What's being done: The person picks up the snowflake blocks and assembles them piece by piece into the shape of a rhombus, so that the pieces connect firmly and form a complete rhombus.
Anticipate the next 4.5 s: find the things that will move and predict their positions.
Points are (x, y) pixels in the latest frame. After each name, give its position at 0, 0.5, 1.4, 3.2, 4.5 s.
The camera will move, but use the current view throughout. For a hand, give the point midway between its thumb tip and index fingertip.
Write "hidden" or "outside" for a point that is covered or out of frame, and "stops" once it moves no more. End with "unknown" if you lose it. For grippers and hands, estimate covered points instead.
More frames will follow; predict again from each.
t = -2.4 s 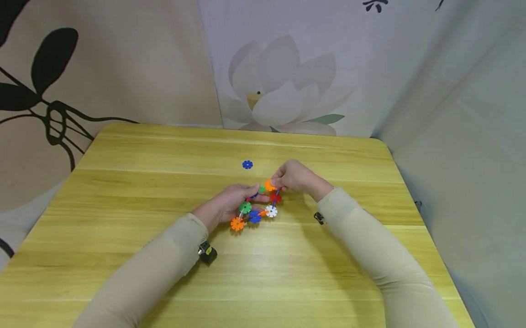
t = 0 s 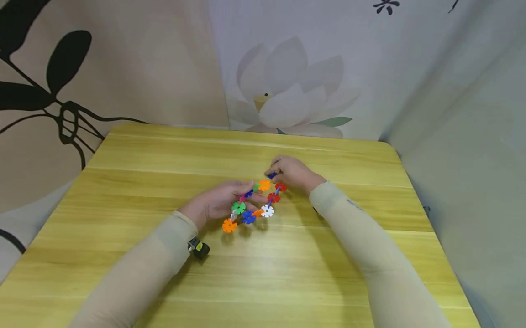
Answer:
multicolored snowflake block assembly: (254, 205) (258, 197) (261, 200) (260, 197) (266, 199)

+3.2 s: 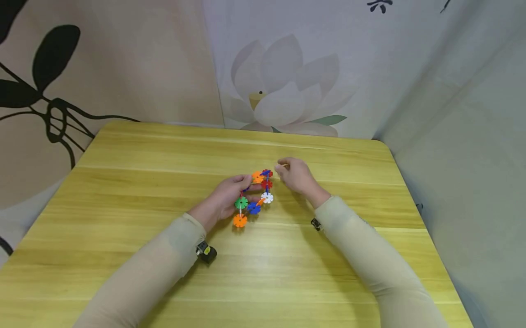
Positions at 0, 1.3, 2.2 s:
multicolored snowflake block assembly: (254, 196) (261, 198) (264, 204)
left hand: (246, 177) (251, 181) (262, 180)

